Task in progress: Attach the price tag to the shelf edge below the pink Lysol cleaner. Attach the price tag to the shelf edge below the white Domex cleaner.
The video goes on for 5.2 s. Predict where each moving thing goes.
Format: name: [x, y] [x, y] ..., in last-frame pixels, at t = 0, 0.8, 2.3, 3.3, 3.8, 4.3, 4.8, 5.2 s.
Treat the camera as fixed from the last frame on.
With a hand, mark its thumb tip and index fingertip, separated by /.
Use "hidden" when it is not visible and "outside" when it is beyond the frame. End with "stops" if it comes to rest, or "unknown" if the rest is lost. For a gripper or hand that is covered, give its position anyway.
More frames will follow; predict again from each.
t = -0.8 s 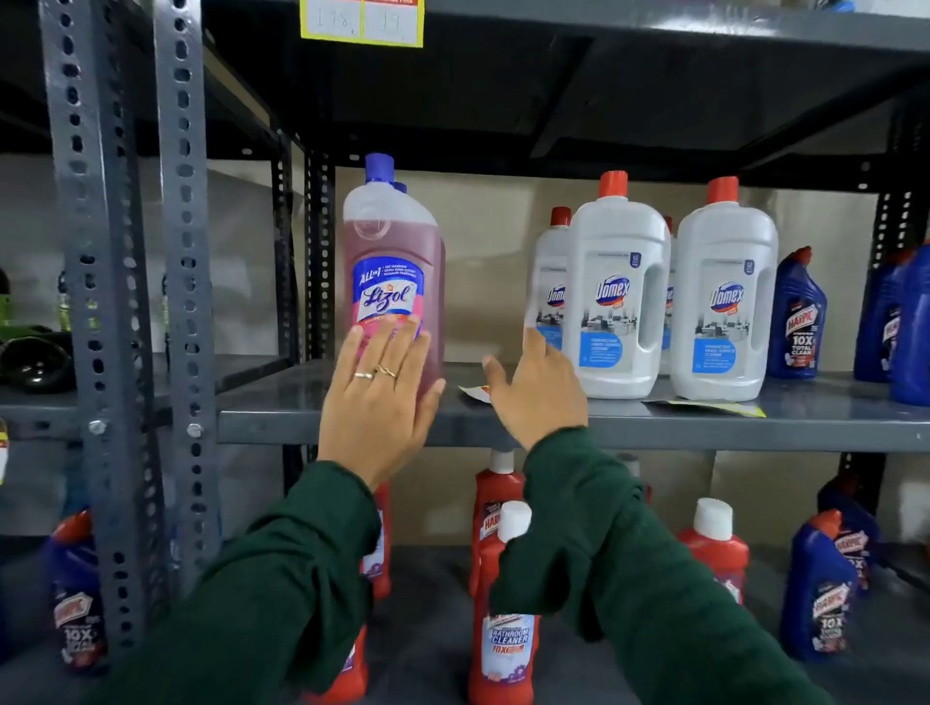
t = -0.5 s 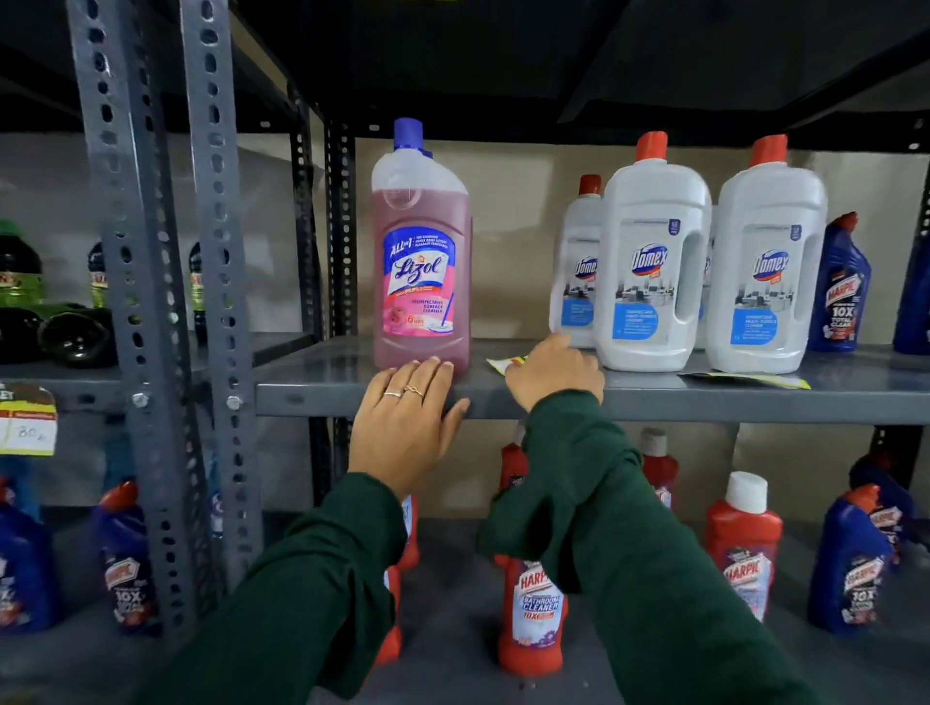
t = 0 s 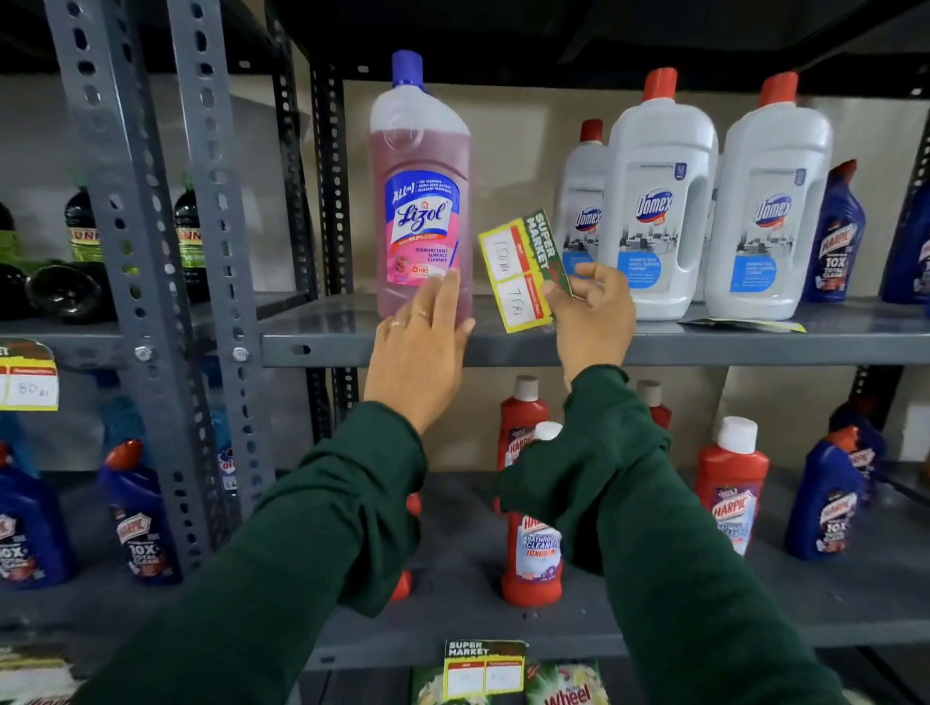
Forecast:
yellow price tag marked 150/75: [525, 272] [444, 402] [439, 372] [406, 374] stops
yellow price tag marked 200/160: [748, 324] [748, 324] [748, 324] [748, 324] [727, 326] [752, 311] [747, 358] [740, 391]
left hand: [466, 322]/[450, 279] [423, 364]/[423, 370] [400, 327]/[413, 321] [529, 314]/[535, 299] [724, 334]/[705, 351] [758, 327]/[705, 293] [737, 333]/[738, 331] [734, 357]/[730, 363]
right hand: [546, 289]/[567, 274] [469, 372]/[480, 377] [474, 327]/[480, 329] [641, 293]/[621, 281] [764, 315]/[768, 326] [798, 313]/[805, 290] [782, 323]/[768, 325] [770, 355]/[760, 357]

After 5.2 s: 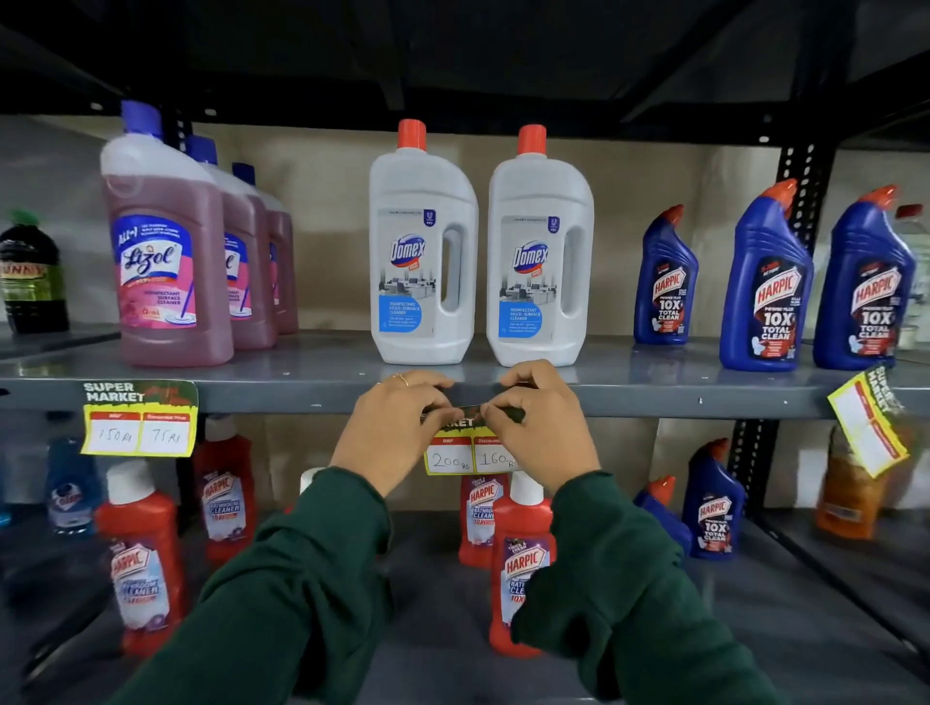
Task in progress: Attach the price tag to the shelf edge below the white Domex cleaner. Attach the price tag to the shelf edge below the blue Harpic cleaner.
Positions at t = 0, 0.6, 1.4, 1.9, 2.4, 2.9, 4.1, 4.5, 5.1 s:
yellow price tag marked 200/160: [471, 442] [464, 419] [465, 418] [466, 415] [436, 414] stops
yellow price tag marked 120/100: [869, 419] [869, 419] [869, 419] [869, 419] [869, 419] [857, 415] [858, 447] [857, 424] [856, 428]
left hand: [453, 408]/[451, 413] [447, 377]/[434, 391] [433, 376]/[428, 395] [401, 381]/[422, 346] [708, 379]/[687, 361] [785, 408]/[740, 391] [810, 419]/[815, 418] [830, 396]/[821, 400] [850, 388]/[810, 377]
right hand: [486, 406]/[488, 407] [483, 381]/[493, 389] [487, 378]/[491, 379] [529, 389]/[510, 372] [807, 386]/[784, 347] [886, 412]/[907, 397] [873, 411]/[874, 414] [871, 389]/[871, 393] [869, 388]/[870, 381]

